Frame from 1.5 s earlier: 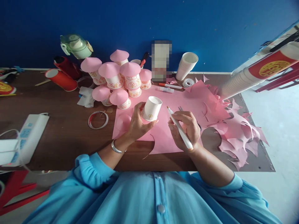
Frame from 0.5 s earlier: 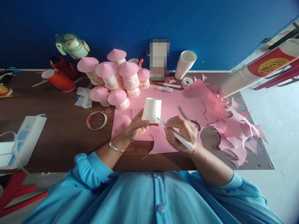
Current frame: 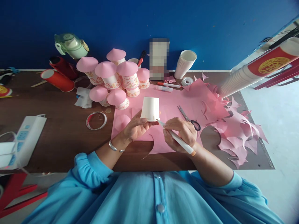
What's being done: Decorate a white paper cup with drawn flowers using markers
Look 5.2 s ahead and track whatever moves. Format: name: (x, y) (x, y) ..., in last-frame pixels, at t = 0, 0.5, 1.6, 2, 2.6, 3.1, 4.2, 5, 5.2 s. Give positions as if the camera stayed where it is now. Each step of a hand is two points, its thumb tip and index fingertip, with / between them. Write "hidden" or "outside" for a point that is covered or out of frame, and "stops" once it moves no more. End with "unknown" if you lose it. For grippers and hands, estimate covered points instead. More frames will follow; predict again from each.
left hand: (148, 119)/(154, 108) (149, 119)/(153, 107) (153, 122)/(155, 108) (152, 122)/(155, 112) stops

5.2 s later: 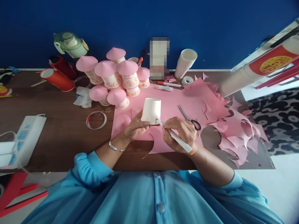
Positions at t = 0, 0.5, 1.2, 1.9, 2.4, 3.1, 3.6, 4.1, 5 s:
left hand: (151, 122)/(154, 112) (152, 123)/(156, 112) (153, 124)/(157, 112) (153, 123)/(157, 112) (153, 124)/(156, 111) (153, 123)/(156, 111) (152, 122)/(155, 111) (151, 121)/(153, 109) (149, 120)/(151, 106)
right hand: (166, 127)/(164, 129) (166, 126)/(165, 129) (165, 126)/(163, 129) (166, 127)/(164, 130) (165, 127)/(162, 130) (165, 127)/(162, 130) (165, 127)/(163, 130) (167, 127)/(165, 130) (166, 125)/(166, 123)

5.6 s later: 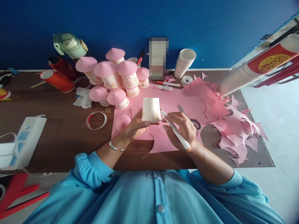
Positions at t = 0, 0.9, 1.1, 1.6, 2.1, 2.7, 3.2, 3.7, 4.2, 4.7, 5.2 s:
white paper cup: (151, 110) (150, 110) (151, 110) (150, 109) (152, 112) (152, 110) (154, 112) (155, 115) (152, 118) stops
white marker with orange tip: (176, 131) (168, 130) (178, 133) (182, 136) (179, 130) (176, 114) (168, 112) (167, 112) (169, 113) (182, 113) (174, 109)
orange marker cap: hidden hidden hidden hidden hidden hidden hidden hidden (148, 112) (147, 107) (154, 102)
left hand: (151, 121)/(156, 110) (150, 120)/(153, 102) (150, 121)/(153, 104) (150, 119)/(153, 104) (160, 125)/(153, 109) (161, 125)/(149, 105) (162, 128)/(149, 105) (161, 128)/(151, 104) (139, 106)/(141, 113) (146, 109)/(150, 108) (153, 104)/(154, 103)
right hand: (165, 124)/(164, 118) (160, 126)/(155, 120) (166, 130)/(161, 116) (167, 127)/(166, 124) (166, 123)/(165, 118) (168, 117)/(171, 100) (168, 117)/(163, 101) (171, 118)/(161, 104) (164, 116)/(166, 107) (173, 109)/(169, 106) (170, 108)/(168, 106)

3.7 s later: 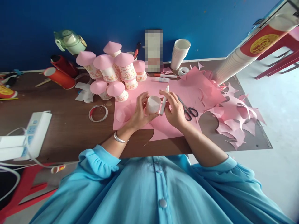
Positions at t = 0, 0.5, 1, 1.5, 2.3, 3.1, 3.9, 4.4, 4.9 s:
white marker with orange tip: (164, 100) (166, 101) (178, 99) (170, 96) (163, 97) (157, 95) (155, 95) (160, 94) (160, 95)
white marker with red tip: (166, 76) (166, 76) (166, 76) (166, 76) (166, 76) (164, 76) (157, 91) (169, 84) (179, 83)
orange marker cap: hidden (146, 100) (145, 98) (152, 93) (150, 97) (147, 95) hidden hidden hidden
red marker cap: (157, 75) (157, 75) (157, 75) (157, 75) (157, 75) (157, 75) (144, 94) (147, 95) (150, 96)
left hand: (160, 116)/(148, 93) (136, 94)/(139, 102) (144, 101)/(149, 99) (151, 94)/(152, 93) (152, 98)/(151, 98) (141, 92)/(147, 90) (147, 93)/(149, 92) (149, 97)/(151, 95) (146, 96)/(152, 93)
right hand: (169, 106)/(158, 92) (161, 104)/(162, 95) (169, 96)/(166, 94) (167, 94)/(165, 95) (167, 93)/(165, 94) (173, 74)/(171, 76) (163, 88)/(161, 90) (180, 79)/(177, 85) (182, 80)/(184, 84)

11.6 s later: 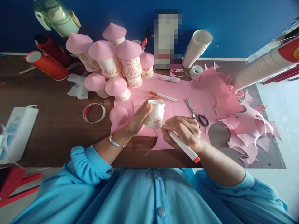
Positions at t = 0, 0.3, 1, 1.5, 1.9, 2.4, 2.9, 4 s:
white paper cup: hidden hidden (154, 113) (154, 114) (154, 109) (155, 106) (157, 105) (158, 103)
white marker with red tip: (181, 144) (181, 144) (180, 145) (182, 146) (185, 123) (175, 120) (177, 120) (187, 137)
right hand: (163, 125)/(164, 130) (163, 125)/(164, 130) (163, 126)/(164, 131) (164, 128)/(164, 132) (171, 117)/(170, 115) (160, 119)/(162, 116) (163, 119)/(164, 108) (171, 123)/(171, 125)

